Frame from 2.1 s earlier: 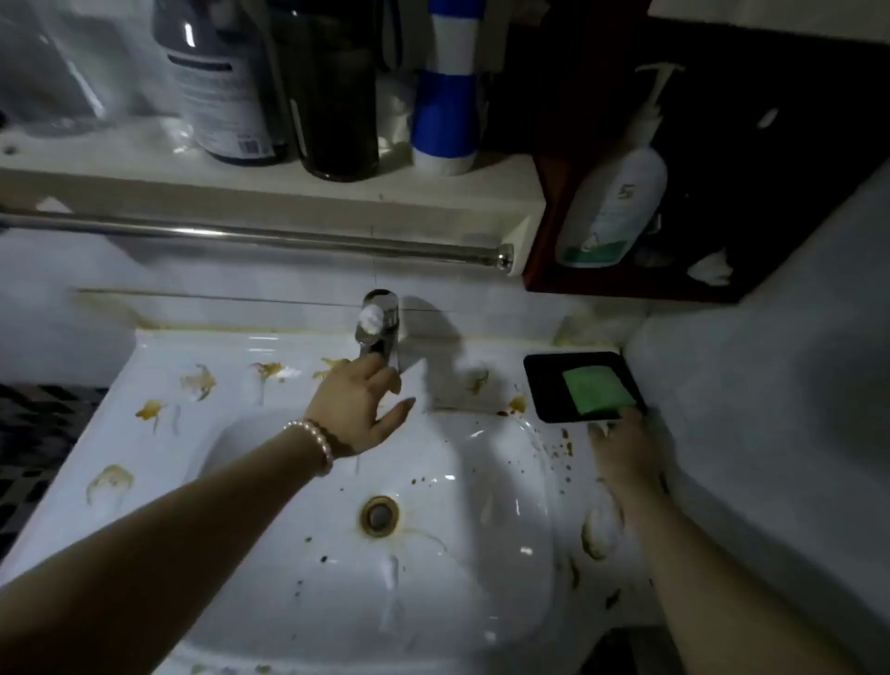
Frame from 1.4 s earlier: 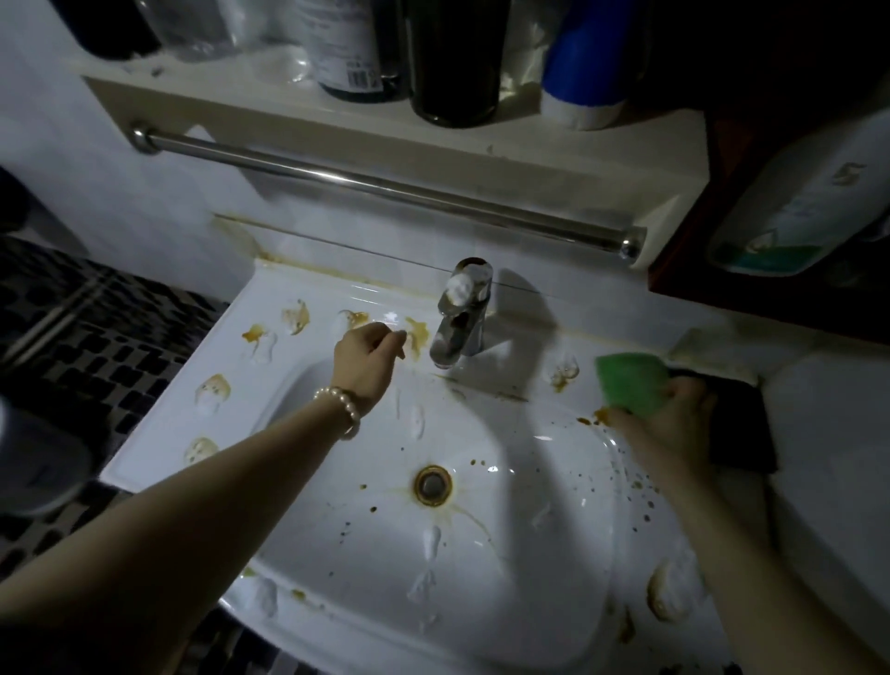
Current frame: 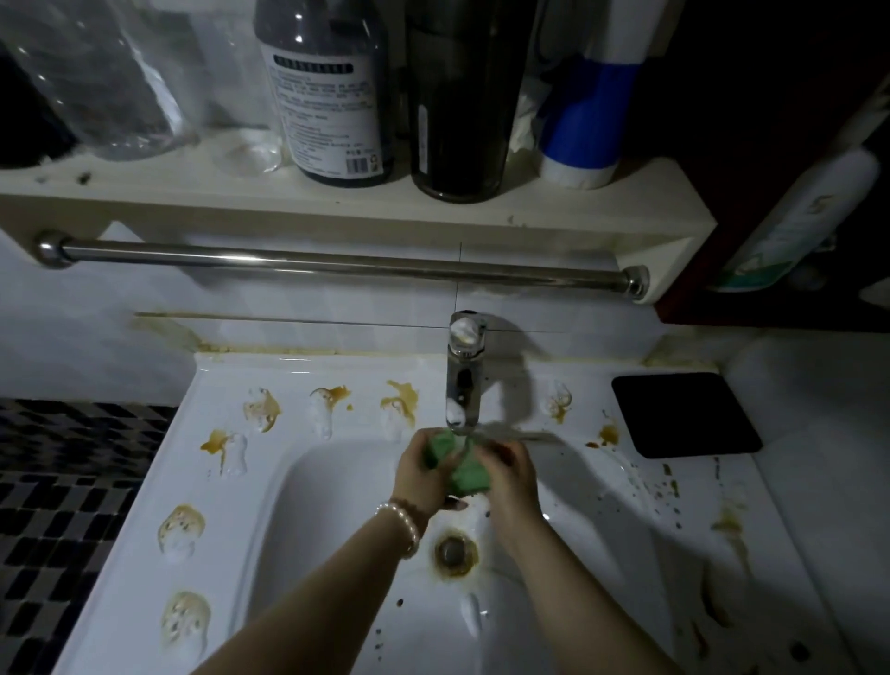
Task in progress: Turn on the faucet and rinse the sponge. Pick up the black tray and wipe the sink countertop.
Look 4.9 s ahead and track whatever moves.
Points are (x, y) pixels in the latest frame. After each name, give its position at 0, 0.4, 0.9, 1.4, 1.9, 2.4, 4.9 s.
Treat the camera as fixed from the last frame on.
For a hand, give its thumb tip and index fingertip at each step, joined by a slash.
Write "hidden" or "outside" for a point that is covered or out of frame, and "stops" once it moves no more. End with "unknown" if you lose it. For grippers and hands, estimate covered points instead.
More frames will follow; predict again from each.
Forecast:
green sponge: (460, 465) (447, 461) (440, 464) (502, 493) (615, 558) (733, 591) hidden
left hand: (456, 454)/(455, 444) (418, 403)/(439, 443) (436, 357)/(442, 373) (446, 356)/(429, 378) (524, 468)/(536, 480) (634, 436)/(609, 454) unknown
right hand: (466, 447)/(480, 439) (471, 437)/(456, 442) (468, 440)/(452, 450) (507, 481)/(482, 468) (573, 519)/(581, 530) (676, 610)/(717, 549) unknown

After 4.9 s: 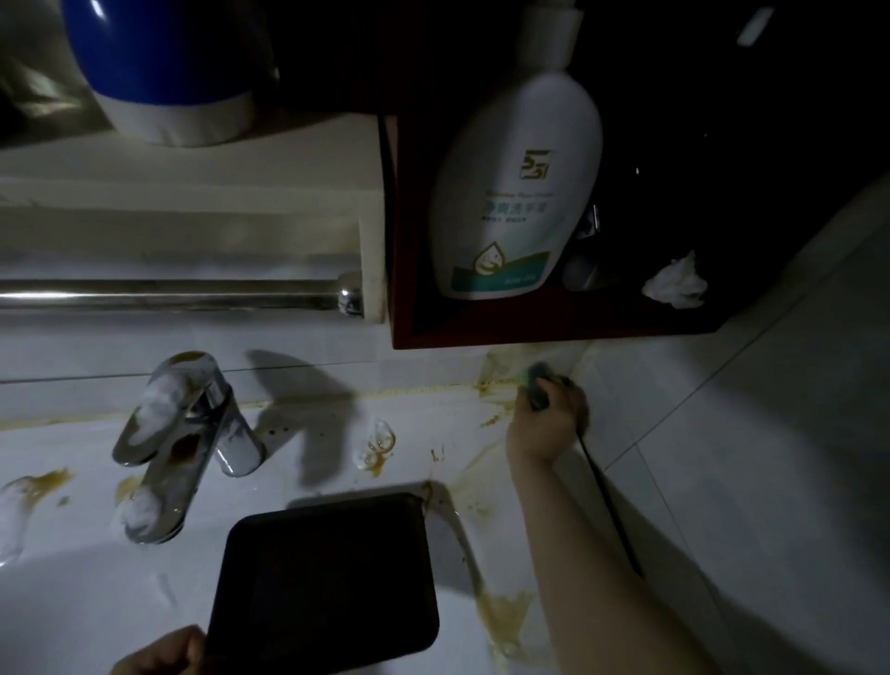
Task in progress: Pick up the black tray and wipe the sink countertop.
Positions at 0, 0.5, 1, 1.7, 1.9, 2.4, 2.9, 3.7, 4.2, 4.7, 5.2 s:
green sponge: hidden (495, 400) (545, 408) (321, 454) (370, 427) (315, 426) (451, 500) (417, 491) outside outside outside
black tray: hidden (340, 574) (317, 576) outside outside outside stops

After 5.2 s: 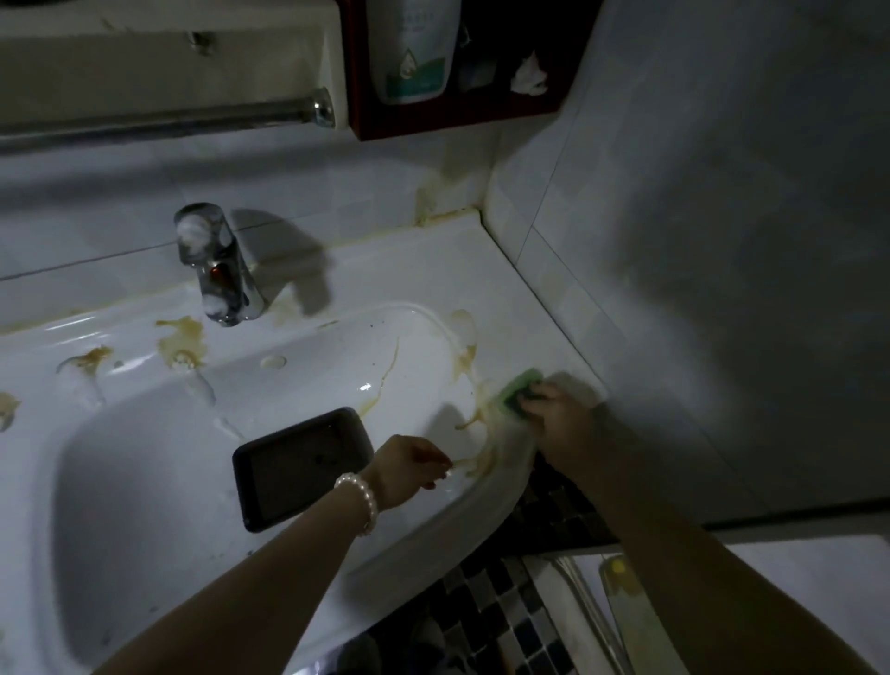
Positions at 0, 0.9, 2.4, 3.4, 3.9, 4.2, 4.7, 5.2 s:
green sponge: (521, 395) (408, 550) (250, 604) outside outside outside outside outside
left hand: (439, 467)/(447, 465) (283, 534)/(288, 529) (97, 551)/(104, 540) outside outside outside outside outside
right hand: (533, 415)/(523, 399) (428, 559)/(411, 550) (264, 581)/(258, 612) outside outside outside outside outside

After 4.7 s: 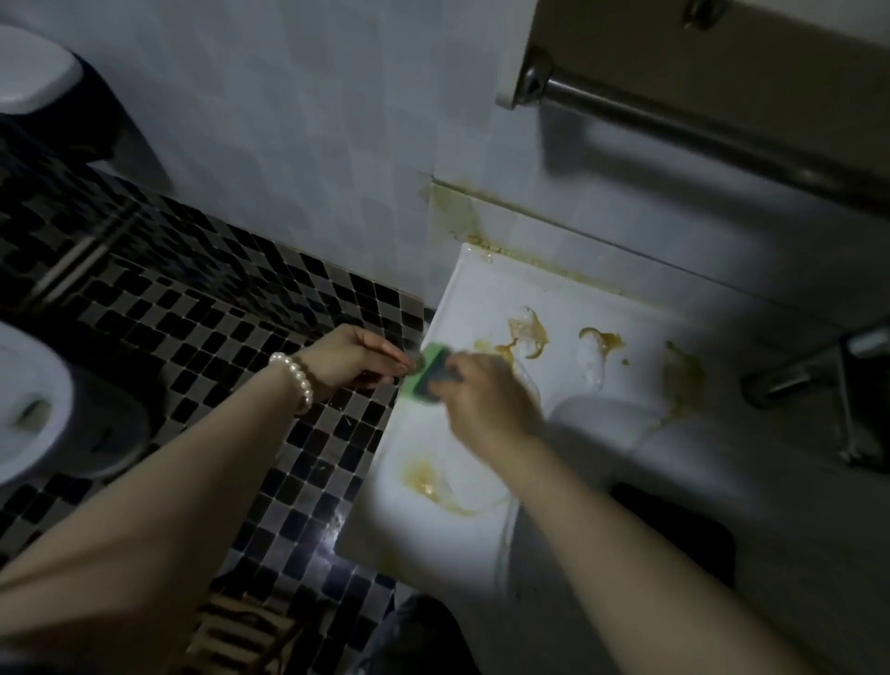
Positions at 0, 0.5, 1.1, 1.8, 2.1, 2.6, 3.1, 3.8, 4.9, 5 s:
green sponge: (431, 373) (525, 294) (573, 338) (608, 320) (637, 358) (709, 352) (490, 262) (530, 321) (653, 446) (737, 487)
left hand: (397, 373)/(408, 370) (430, 347)/(440, 340) (442, 331)/(454, 323) (462, 317)/(469, 311) (511, 336)/(525, 325) (483, 328)/(492, 319) (475, 326)/(482, 321) (449, 331)/(456, 330) (554, 420)/(569, 428) (645, 443)/(663, 451)
right hand: (450, 392)/(424, 376) (529, 304)/(524, 286) (563, 363)/(564, 350) (614, 346)/(608, 330) (617, 394)/(623, 373) (688, 365)/(709, 362) (505, 277)/(496, 252) (522, 334)/(522, 309) (662, 454)/(654, 425) (734, 495)/(729, 474)

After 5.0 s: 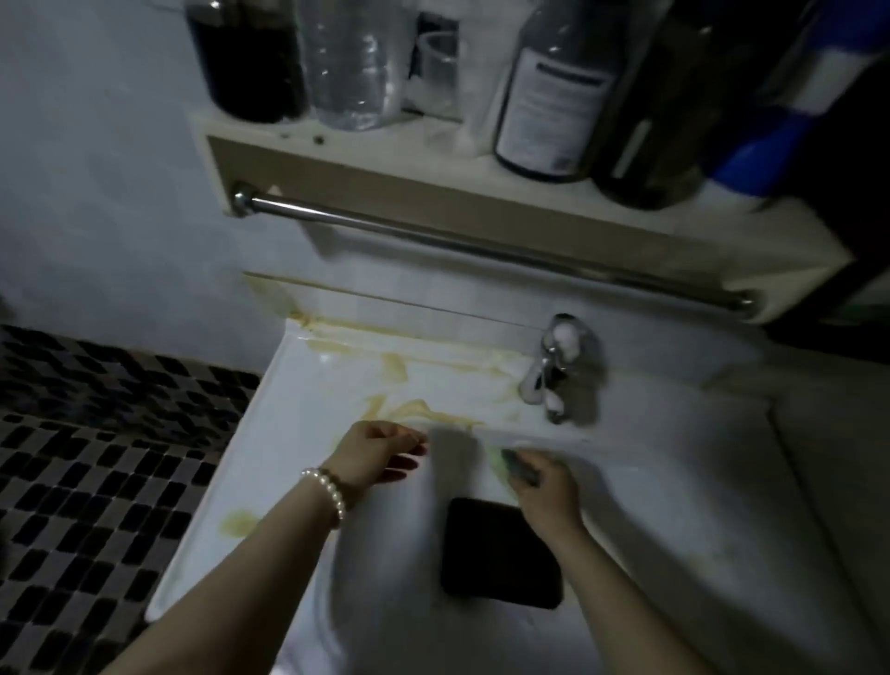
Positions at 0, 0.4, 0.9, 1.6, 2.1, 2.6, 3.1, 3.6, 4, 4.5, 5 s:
green sponge: (513, 466) (553, 408) (545, 365) (561, 312) (557, 343) (571, 353) (553, 415) (555, 427) (543, 325) (522, 382) (681, 446)
left hand: (410, 438)/(423, 441) (514, 374)/(523, 369) (493, 395)/(508, 393) (563, 362)/(571, 368) (522, 381)/(534, 373) (549, 339)/(558, 328) (534, 370)/(538, 370) (543, 408)/(549, 413) (539, 342)/(542, 318) (509, 399)/(515, 378) (523, 441)/(523, 443)
right hand: (509, 472)/(509, 458) (575, 416)/(557, 387) (557, 367)/(557, 359) (572, 320)/(566, 294) (570, 365)/(550, 335) (580, 379)/(586, 341) (543, 407)/(537, 389) (557, 422)/(546, 412) (608, 429)/(604, 406) (578, 430)/(575, 417) (658, 464)/(683, 456)

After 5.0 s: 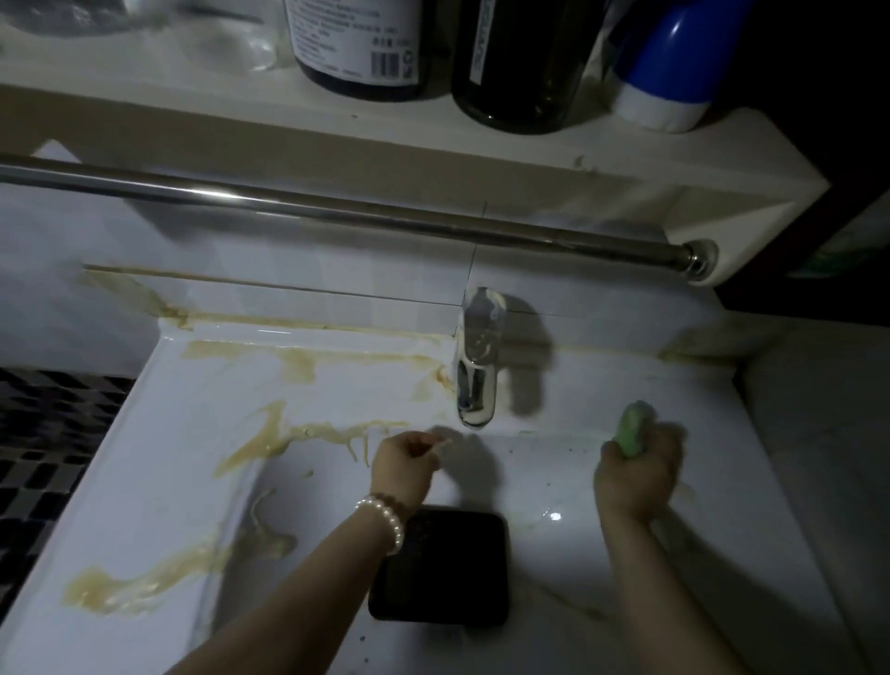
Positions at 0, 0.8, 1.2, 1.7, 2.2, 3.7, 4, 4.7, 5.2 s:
green sponge: (634, 430) (506, 406) (639, 363) (632, 360) (493, 385) (576, 656) (577, 666) outside outside
black tray: (439, 566) (439, 566) (439, 566) (439, 566) (440, 565) (375, 537) (375, 521) (343, 511) (280, 480)
left hand: (447, 444)/(448, 447) (447, 479)/(453, 472) (453, 494)/(461, 486) (458, 502)/(464, 495) (401, 525)/(370, 504) (340, 525)/(329, 525) (325, 511)/(309, 516) (284, 506)/(260, 515) (210, 481)/(181, 484)
right hand: (608, 452)/(636, 441) (507, 420)/(517, 405) (641, 370)/(662, 362) (640, 369)/(646, 353) (495, 416)/(498, 393) outside/(574, 650) outside/(568, 666) outside outside

